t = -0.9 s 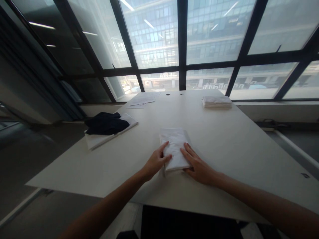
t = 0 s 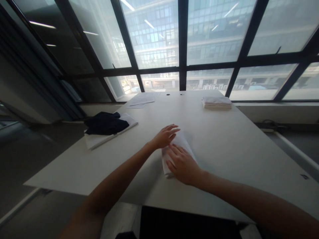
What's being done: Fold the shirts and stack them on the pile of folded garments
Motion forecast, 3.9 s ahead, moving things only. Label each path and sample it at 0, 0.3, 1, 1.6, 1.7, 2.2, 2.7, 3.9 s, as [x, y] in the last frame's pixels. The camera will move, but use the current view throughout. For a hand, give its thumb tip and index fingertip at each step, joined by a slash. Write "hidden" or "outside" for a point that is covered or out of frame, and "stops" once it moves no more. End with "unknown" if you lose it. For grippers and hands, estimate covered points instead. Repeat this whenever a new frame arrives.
folded white shirt: [179, 149] [182, 151] [187, 141] [189, 140] [189, 139] [187, 141] [189, 142] [189, 137]
left hand: [175, 135]/[181, 131] [181, 138]/[184, 133] [177, 154]/[179, 140] [189, 140]/[192, 129] [189, 140]/[191, 130] [180, 135]/[176, 130] [172, 133]/[171, 129] [188, 149]/[193, 146]
right hand: [168, 161]/[165, 153] [162, 177]/[158, 164] [203, 151]/[192, 142] [187, 131]/[186, 126] [187, 133]/[187, 127] [192, 133]/[196, 129] [206, 132]/[207, 130] [191, 154]/[187, 156]

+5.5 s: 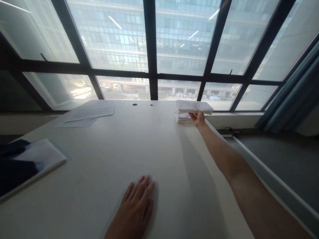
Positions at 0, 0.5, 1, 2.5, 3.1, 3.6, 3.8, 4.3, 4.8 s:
folded white shirt: [194, 107] [191, 109] [189, 111] [193, 116] stops
navy short-sleeved shirt: [12, 166] [12, 166] [12, 166] [12, 166] [12, 166] [12, 166] [9, 164] [8, 164] [6, 165]
right hand: [197, 110]/[198, 109] [194, 111]/[194, 109] [195, 111]/[198, 107] [159, 175]/[161, 162] [161, 174]/[162, 163] stops

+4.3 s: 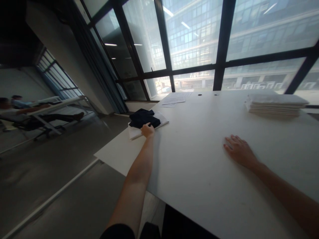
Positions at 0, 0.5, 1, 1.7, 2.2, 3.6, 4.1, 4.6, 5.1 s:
navy short-sleeved shirt: [144, 119] [144, 119] [167, 116] [197, 130] [219, 134] [221, 135] [223, 139] [223, 139] [225, 97]
left hand: [151, 125]/[150, 123] [152, 125]/[151, 123] [179, 121]/[181, 121] [188, 130]/[190, 127] [185, 128]/[187, 126] [176, 126]/[176, 124] [192, 123]/[189, 119] [190, 121]/[191, 121] [183, 100]/[184, 99]
right hand: [226, 144]/[226, 138] [226, 144]/[226, 138] [226, 144]/[226, 139] [219, 147]/[216, 142] [257, 139]/[256, 142] [294, 145]/[291, 144] [278, 135]/[282, 127] [276, 131]/[277, 128] outside

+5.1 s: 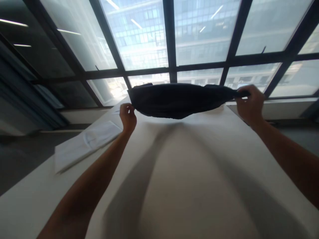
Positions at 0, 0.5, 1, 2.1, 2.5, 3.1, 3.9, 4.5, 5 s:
navy short-sleeved shirt: [178, 100] [181, 141] [181, 137] [177, 129] [176, 139] [175, 137] [176, 138] [177, 157] [178, 157]
left hand: [133, 109]/[134, 107] [120, 148]/[125, 146] [151, 144]/[151, 137] [139, 137]/[142, 136] [129, 159]/[130, 158] [155, 140]/[155, 134] [156, 140]/[155, 134] [150, 159]/[151, 149] [172, 131]/[172, 128]
right hand: [234, 98]/[234, 95] [244, 150]/[231, 146] [215, 146]/[214, 138] [217, 132]/[215, 125] [238, 150]/[233, 150] [199, 145]/[197, 143] [202, 144]/[198, 138] [198, 179]/[194, 163] [191, 131]/[191, 132]

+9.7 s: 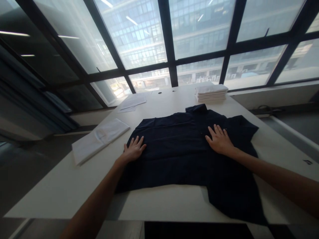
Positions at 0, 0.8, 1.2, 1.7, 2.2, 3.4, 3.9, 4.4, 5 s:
navy short-sleeved shirt: [187, 149] [186, 137] [187, 137] [187, 135] [187, 136] [186, 149] [188, 151] [187, 150] [181, 151]
left hand: [145, 143]/[143, 136] [168, 134]/[168, 128] [188, 141]/[187, 132] [189, 141]/[188, 133] [148, 147]/[148, 139] [181, 123]/[183, 119] [169, 125]/[168, 119] [154, 122]/[152, 119] [182, 125]/[181, 120]
right hand: [206, 136]/[209, 127] [195, 129]/[196, 122] [193, 138]/[192, 129] [220, 129]/[223, 122] [219, 130]/[222, 122] [191, 121]/[190, 118] [187, 123]/[192, 116] [187, 123]/[191, 117] [195, 120]/[196, 114]

